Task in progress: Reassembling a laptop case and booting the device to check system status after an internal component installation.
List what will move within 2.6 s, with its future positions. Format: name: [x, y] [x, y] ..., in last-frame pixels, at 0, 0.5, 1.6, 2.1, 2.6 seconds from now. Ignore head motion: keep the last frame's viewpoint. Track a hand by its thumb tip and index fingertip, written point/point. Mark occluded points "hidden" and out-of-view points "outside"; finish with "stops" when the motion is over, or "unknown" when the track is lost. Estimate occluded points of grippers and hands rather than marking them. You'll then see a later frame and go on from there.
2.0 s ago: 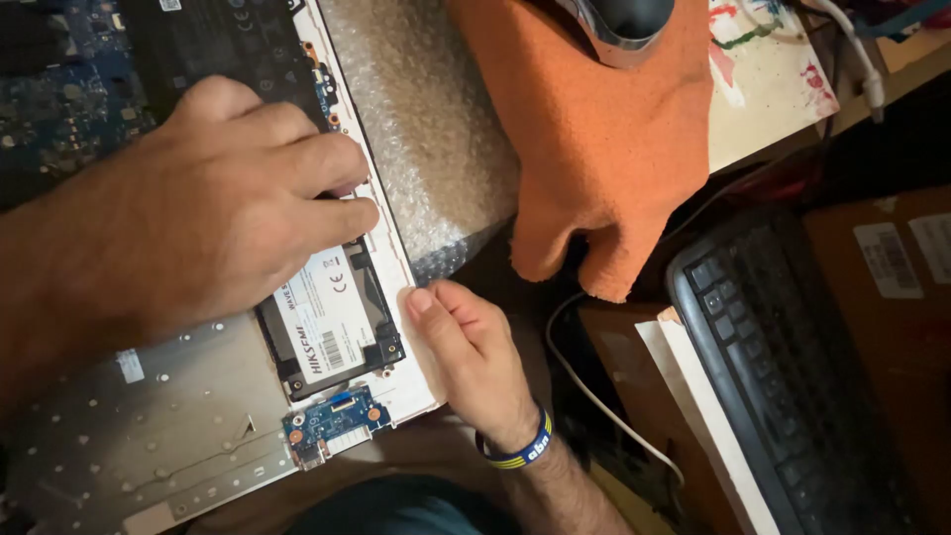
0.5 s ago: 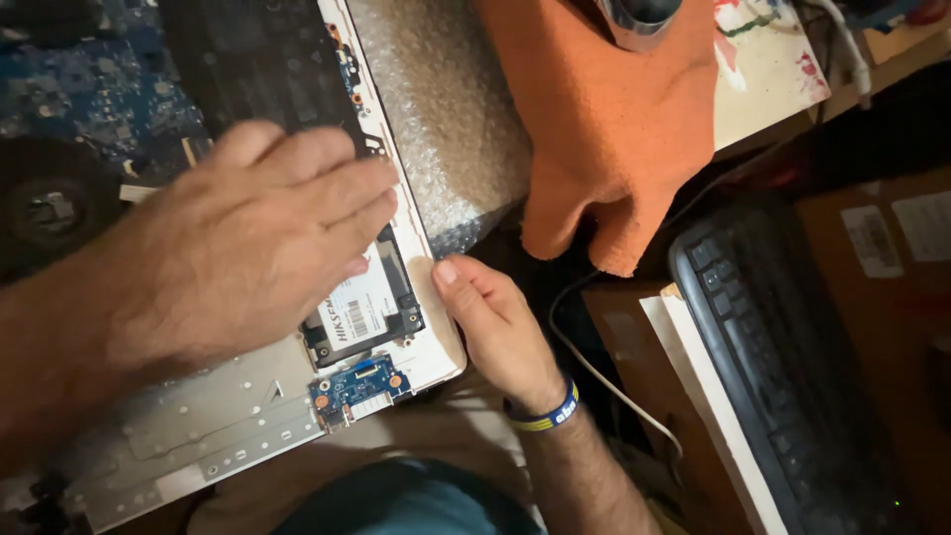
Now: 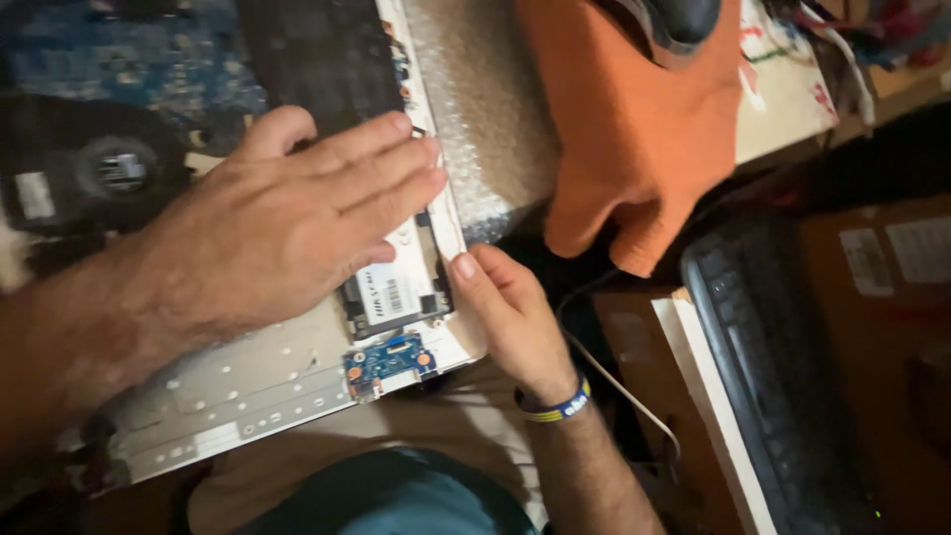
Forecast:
white laptop: [223, 163] [195, 170] [203, 168] [204, 191] [260, 185]
left hand: [378, 248]/[420, 181] [249, 259]/[319, 227] [134, 372]/[104, 282] [174, 493]/[146, 412] [233, 499]/[214, 451]
right hand: [455, 262]/[460, 295] [455, 239]/[429, 266] [455, 262]/[444, 278] [277, 375]/[297, 246] [240, 360]/[278, 245]

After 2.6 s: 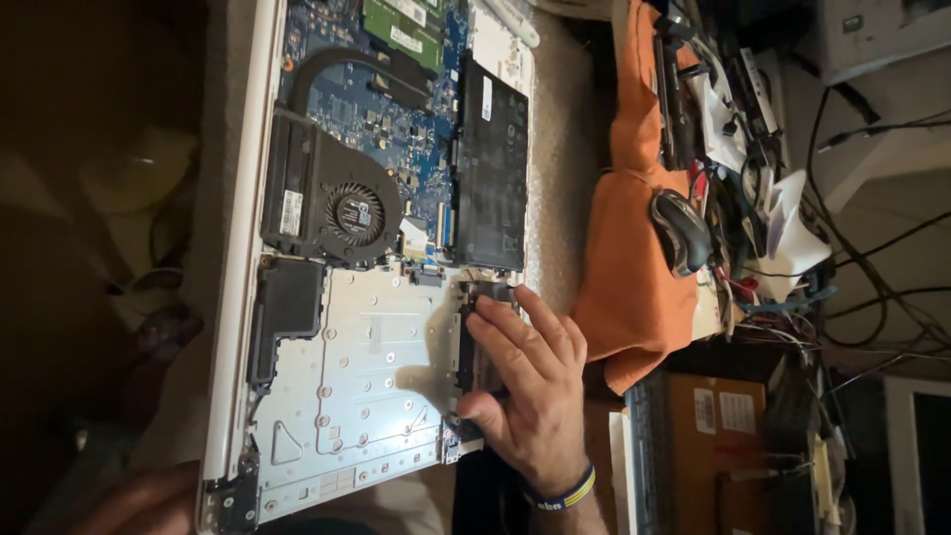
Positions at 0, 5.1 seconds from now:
white laptop: [386, 245] [430, 227]

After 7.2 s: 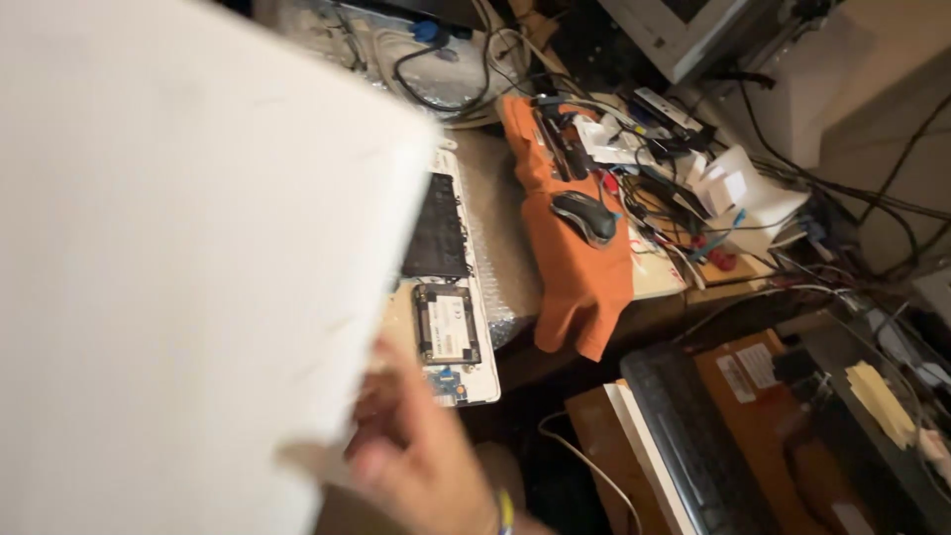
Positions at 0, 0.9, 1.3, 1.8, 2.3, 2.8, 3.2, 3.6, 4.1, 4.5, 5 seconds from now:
white laptop bottom cover: [178, 275] [375, 265] [372, 265] stops
left hand: [58, 283]/[107, 252] [291, 225]/[271, 245] [287, 236]/[266, 256] [287, 237]/[263, 256] [282, 241]/[253, 270] [304, 274]/[253, 282] [306, 280]/[273, 237] [299, 384]/[266, 306] [297, 310]/[282, 281] [278, 371]/[245, 314] [286, 393]/[288, 413]
right hand: [364, 462]/[364, 336] [455, 230]/[473, 224] [452, 234]/[467, 229] [454, 236]/[473, 235] [450, 258]/[470, 236] [439, 291]/[477, 247] [398, 315]/[434, 257] [393, 339]/[441, 263] [490, 249]/[488, 260] [426, 298]/[465, 257] [405, 355]/[441, 289]

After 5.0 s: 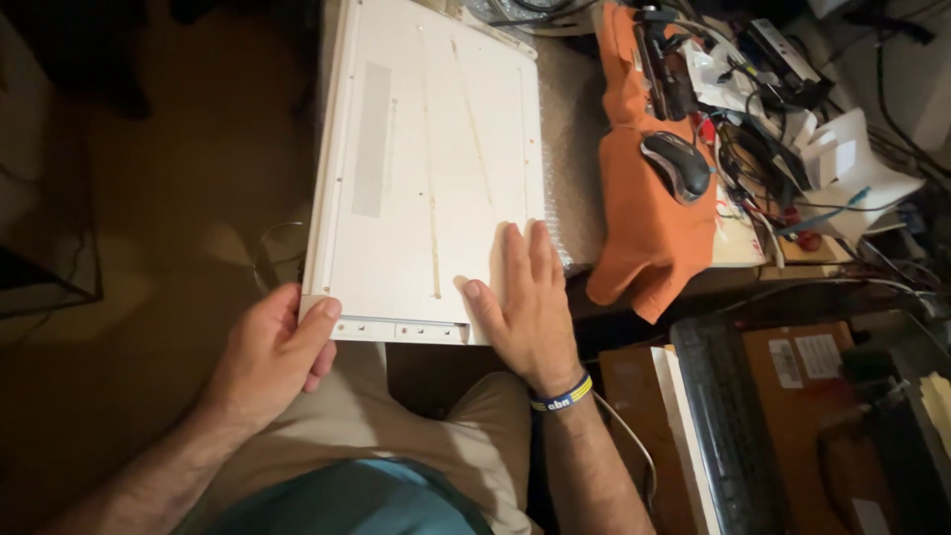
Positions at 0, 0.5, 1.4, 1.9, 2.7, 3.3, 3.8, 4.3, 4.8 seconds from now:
white laptop: [431, 181] [431, 181] [431, 181] [431, 181] [431, 181] [435, 186] [432, 187] [427, 188] [413, 194]
white laptop bottom cover: [431, 178] [431, 176] [429, 200] [424, 199] [427, 183] [434, 186] [432, 187] [426, 188] [413, 194]
left hand: [332, 305]/[331, 325] [335, 278]/[336, 315] [422, 56]/outside [418, 59]/outside [426, 189]/[396, 88] [340, 225]/[300, 238] [335, 242]/[295, 277] [311, 244]/[276, 278] [346, 88]/[306, 117]
right hand: [459, 287]/[507, 221] [453, 328]/[475, 259] [472, 80]/[501, 41] [470, 81]/[501, 40] [488, 262]/[528, 194] [546, 302]/[537, 332] [544, 302]/[532, 322] [546, 314]/[534, 339] [529, 283]/[516, 296]

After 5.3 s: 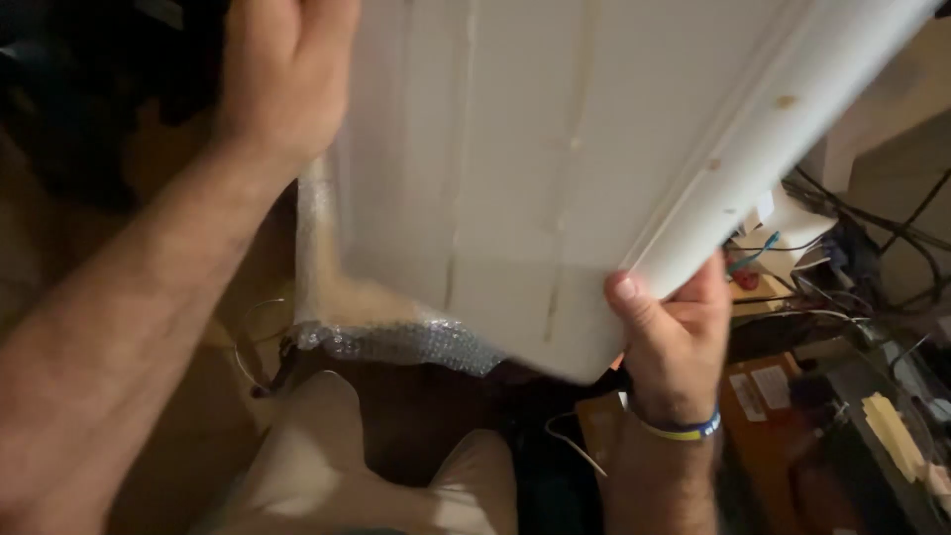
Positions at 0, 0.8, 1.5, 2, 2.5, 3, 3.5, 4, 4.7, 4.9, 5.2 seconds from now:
white laptop: [565, 149] [391, 266] [387, 257] [387, 255] [384, 260] [388, 262] [389, 258] [378, 207] [393, 207] [379, 208] [374, 205]
left hand: outside/[294, 43] [265, 184]/[273, 182] [229, 237]/[255, 240] [286, 389]/[251, 309] [260, 376]/[222, 321] [266, 372]/[205, 353] [249, 353]/[231, 309] [245, 355]/[229, 323] [262, 162]/[260, 178] [268, 163]/[261, 178] [260, 157]/[255, 169]
right hand: [620, 279]/[661, 218] [471, 338]/[458, 320] [427, 363]/[425, 313] [420, 355]/[399, 317] [392, 361]/[384, 322] [359, 368]/[350, 314] [385, 297]/[361, 265] outside [451, 190]/[468, 183] [473, 209]/[494, 193] [483, 217]/[484, 200]

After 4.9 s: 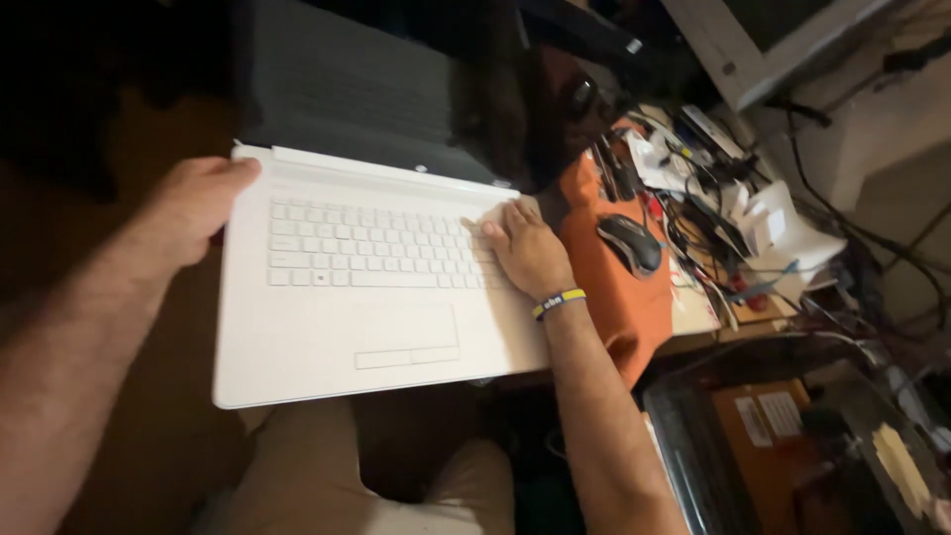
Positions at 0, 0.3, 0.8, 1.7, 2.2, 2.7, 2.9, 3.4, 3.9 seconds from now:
white laptop: [386, 215] [382, 212] [394, 220] [393, 237] [406, 242] [409, 240] [411, 239] [413, 242] [416, 246]
left hand: [271, 166]/[261, 180] [262, 159]/[256, 172] [247, 281]/[253, 302] [249, 360]/[222, 371] [328, 387]/[315, 401] [355, 393]/[339, 399] [351, 388]/[340, 401] [362, 386]/[346, 398] [492, 377]/[480, 379]
right hand: [486, 223]/[508, 205] [496, 231]/[498, 213] [512, 264]/[523, 231] [339, 397]/[329, 386] [442, 371]/[444, 377] [383, 392]/[385, 390] [372, 395]/[373, 392] [387, 403]/[381, 396] [504, 371]/[503, 372]

